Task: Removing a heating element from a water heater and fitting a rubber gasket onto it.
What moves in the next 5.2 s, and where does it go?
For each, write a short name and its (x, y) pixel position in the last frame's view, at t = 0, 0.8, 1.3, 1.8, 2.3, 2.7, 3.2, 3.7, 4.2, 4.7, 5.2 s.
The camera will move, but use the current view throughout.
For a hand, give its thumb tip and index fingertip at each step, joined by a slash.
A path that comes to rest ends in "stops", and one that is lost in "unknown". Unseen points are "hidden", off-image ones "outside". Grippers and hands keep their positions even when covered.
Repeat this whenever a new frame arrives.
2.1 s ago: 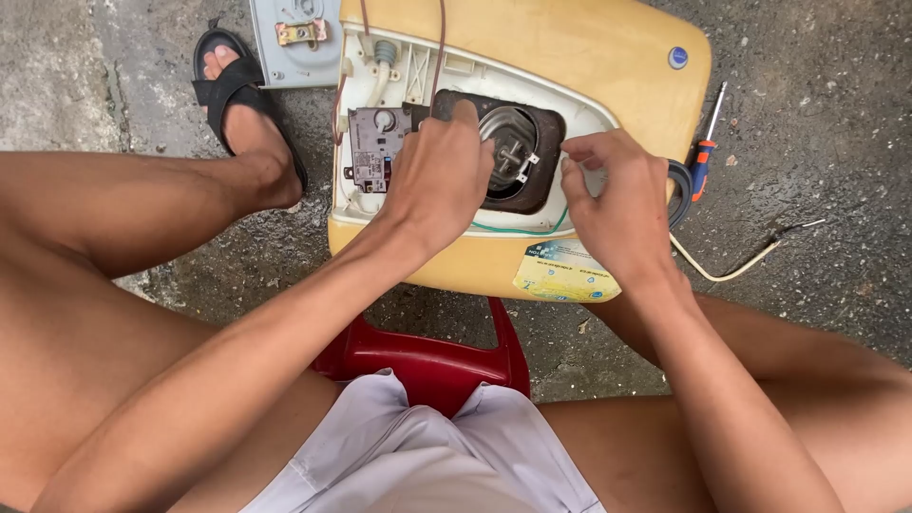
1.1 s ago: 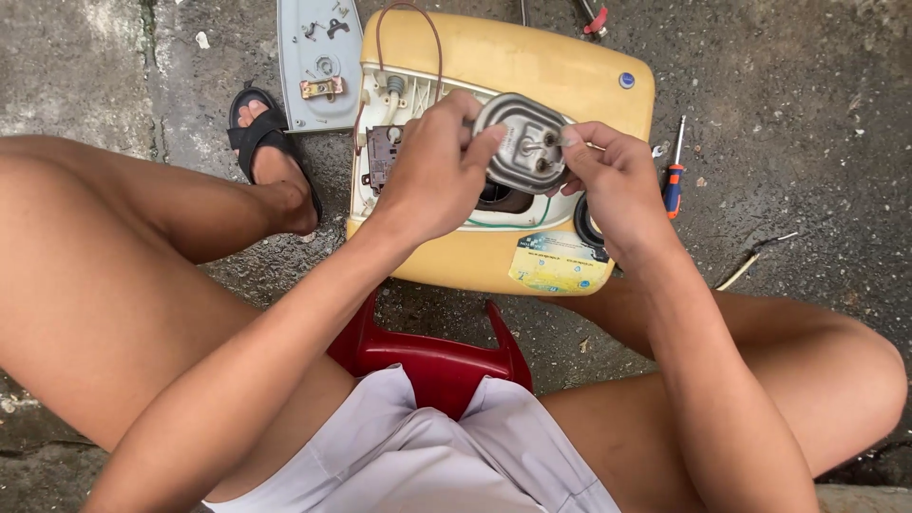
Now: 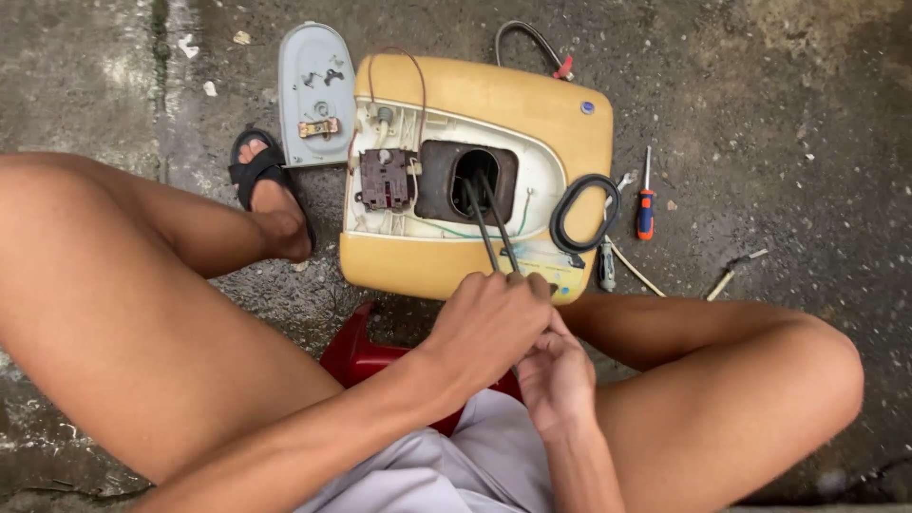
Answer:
metal heating element with oval flange: (496, 245) (508, 187) (495, 163) (485, 134) (476, 127) (431, 90) (460, 61) (510, 163) (495, 157) (504, 164) (521, 111)
left hand: (519, 304)/(520, 316) (502, 303)/(505, 300) (471, 143)/(479, 121) (451, 90)/(457, 78) (454, 57)/(461, 72) outside outside/(348, 4) (379, 102)/(384, 144) (378, 103)/(382, 148) (383, 96)/(383, 147) outside/(323, 61)
right hand: (534, 341)/(532, 299) (537, 274)/(525, 260) (571, 181)/(549, 149) (540, 138)/(530, 109) (510, 187)/(540, 129) (508, 160)/(540, 107) (555, 89)/(592, 52) (588, 92)/(598, 107) (593, 109)/(594, 105) (600, 101)/(598, 109) (652, 67)/(642, 76)

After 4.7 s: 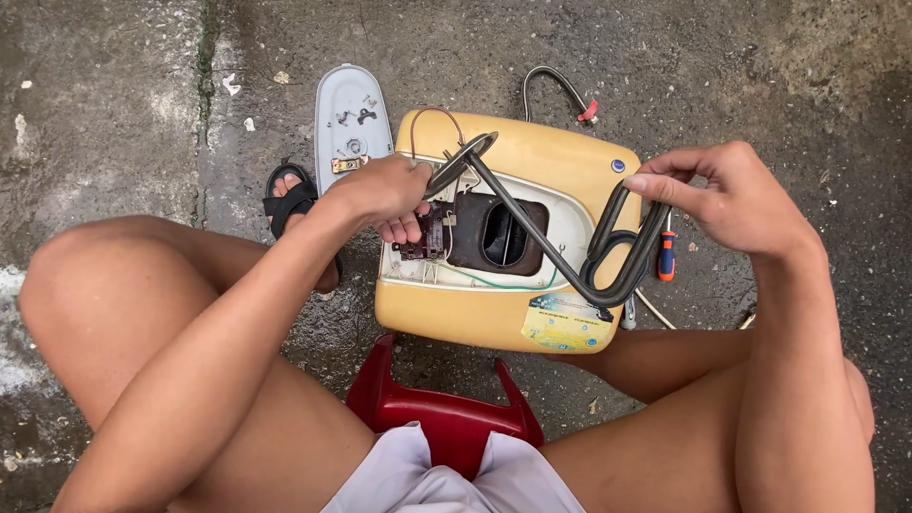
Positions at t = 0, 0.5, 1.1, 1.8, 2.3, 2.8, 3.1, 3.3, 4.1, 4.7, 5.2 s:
metal heating element with oval flange: (539, 235) (561, 197) (558, 204) (522, 182) (531, 172) (535, 195) (541, 228) (539, 232) (502, 236) (495, 253) (501, 244)
black oval rubber gasket: (613, 268) (613, 268) (613, 268) (613, 268) (615, 270) (616, 271) (612, 272) (653, 259) (519, 204) stops
left hand: (425, 167)/(423, 213) (447, 78)/(380, 153) (446, 85)/(386, 163) (439, 78)/(448, 113) (497, 104)/(519, 100) (505, 117)/(519, 126) (534, 158)/(561, 155) (539, 168)/(566, 164) (504, 131)/(505, 178) (514, 139)/(523, 189) (524, 153)/(521, 180)
right hand: (635, 185)/(632, 188) (687, 158)/(676, 162) (681, 164)/(668, 168) (615, 248)/(640, 211) (539, 278)/(593, 252) (634, 272)/(644, 244) (637, 257)/(643, 241) (674, 234)/(660, 216) (532, 162)/(532, 135) (524, 159)/(535, 132) (553, 152)/(549, 131)

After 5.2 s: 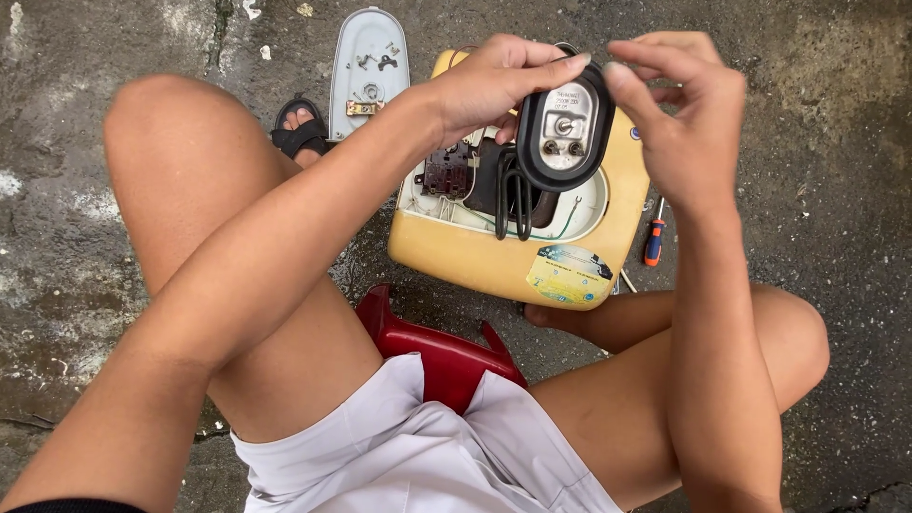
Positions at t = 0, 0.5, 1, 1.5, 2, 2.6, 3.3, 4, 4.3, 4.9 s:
metal heating element with oval flange: (546, 157) (545, 156) (548, 156) (547, 151) (554, 153) (557, 143) (558, 147) (558, 166) (547, 174) (596, 197)
black oval rubber gasket: (564, 125) (564, 126) (565, 122) (566, 117) (572, 119) (667, 106) (605, 185) (597, 186) stops
left hand: (588, 63)/(575, 96) (590, 55)/(572, 99) (592, 55)/(570, 97) (591, 51)/(581, 94) (598, 52)/(592, 95) (594, 27)/(579, 103) (599, 70)/(598, 90) (568, 37)/(553, 42) (546, 51)/(548, 48) (602, 42)/(586, 65)
right hand: (610, 70)/(611, 49) (576, 117)/(587, 105) (564, 116)/(572, 116) (807, 78)/(683, 61) (637, 119)/(648, 95) (689, 105)/(688, 101) (598, 163)/(600, 116) (530, 147)/(541, 142) (520, 152)/(547, 156) (616, 126)/(612, 138)

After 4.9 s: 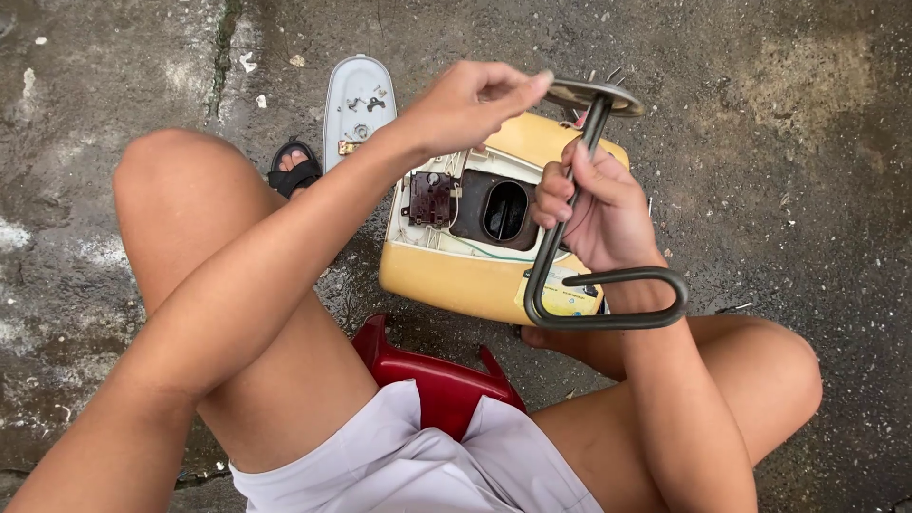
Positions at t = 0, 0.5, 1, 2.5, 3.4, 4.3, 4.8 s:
metal heating element with oval flange: (559, 221) (577, 195) (546, 203) (530, 211) (527, 215) (530, 207) (530, 207)
dark brown thermostat with wires: (432, 198) (432, 198) (432, 198) (432, 186) (433, 176) (437, 169) (448, 169)
left hand: (546, 85)/(540, 104) (383, 55)/(405, 68) (366, 100)/(385, 114) (451, 207)/(422, 181) (447, 197)/(426, 149) (460, 187)/(440, 132) (467, 171)/(460, 127)
right hand: (570, 156)/(568, 168) (562, 147)/(573, 155) (546, 178)/(535, 163) (503, 193)/(550, 170) (501, 201)/(555, 164) (579, 197)/(588, 181) (608, 197)/(620, 183)

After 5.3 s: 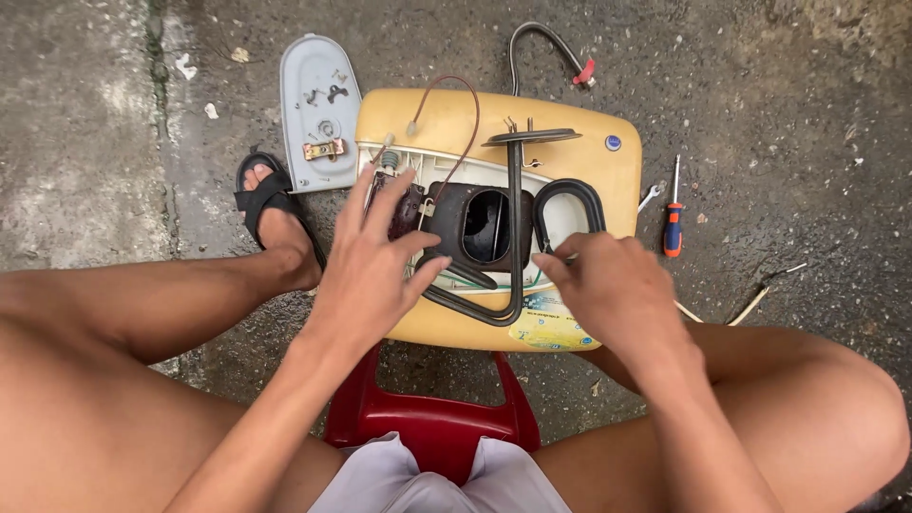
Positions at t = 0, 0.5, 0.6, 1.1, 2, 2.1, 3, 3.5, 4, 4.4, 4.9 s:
metal heating element with oval flange: (514, 231) (510, 239) (513, 242) (536, 226) (607, 218) (598, 220) (549, 225) (539, 222) (522, 245) (509, 254) (504, 256)
left hand: (442, 263)/(433, 245) (450, 284)/(437, 267) (449, 286)/(433, 270) (446, 307)/(433, 294) (472, 349)/(456, 277) (489, 366)/(467, 299) (471, 366)/(440, 307) (409, 293)/(412, 270) (373, 254)/(387, 278) (438, 301)/(424, 262) (528, 241)/(495, 229)
right hand: (537, 262)/(555, 271) (517, 254)/(527, 273) (520, 255)/(528, 262) (529, 282)/(537, 285) (575, 248)/(564, 249) (563, 241)/(551, 242) (527, 246)/(517, 250) (525, 243)/(514, 252) (506, 271)/(499, 292) (492, 280)/(495, 303) (486, 301)/(495, 332)

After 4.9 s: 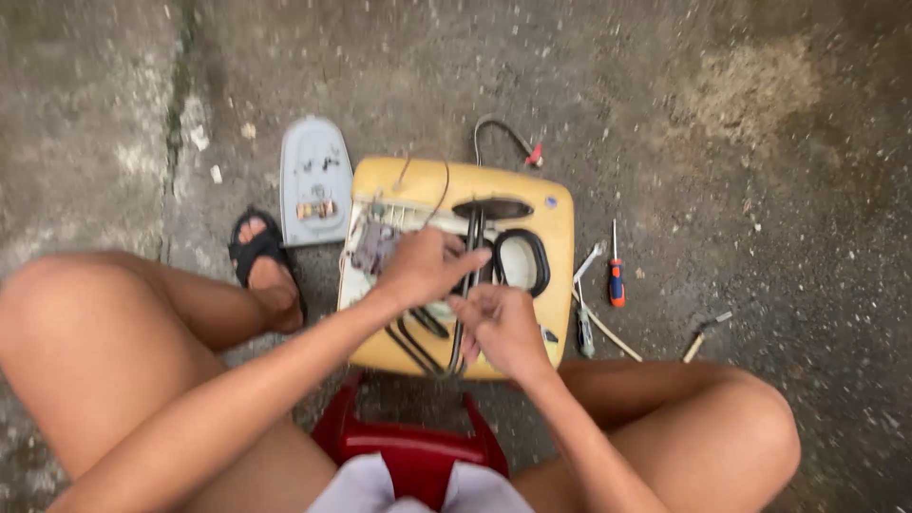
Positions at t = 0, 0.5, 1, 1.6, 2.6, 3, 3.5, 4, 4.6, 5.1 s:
metal heating element with oval flange: (469, 278) (475, 260) (413, 222) (400, 227) (494, 290) (488, 294) (485, 298) (482, 295) (466, 285) (458, 289)
black oval rubber gasket: (520, 264) (520, 264) (513, 267) (499, 283) (579, 273) (545, 309) (540, 316) (522, 316) stops
left hand: (485, 261)/(461, 257) (477, 226)/(474, 240) (425, 143)/(411, 180) (418, 163)/(413, 197) (500, 306)/(484, 305) (500, 311)/(495, 294) (497, 313)/(497, 291) (492, 306)/(495, 284) (456, 286)/(464, 289) (448, 290)/(462, 297)
right hand: (454, 308)/(461, 333) (536, 265)/(528, 293) (538, 267)/(542, 271) (474, 294)/(472, 304) (593, 269)/(596, 272) (577, 296)/(584, 298) (574, 307)/(579, 312) (525, 339)/(559, 297) (510, 342)/(547, 294) (508, 347)/(530, 307)

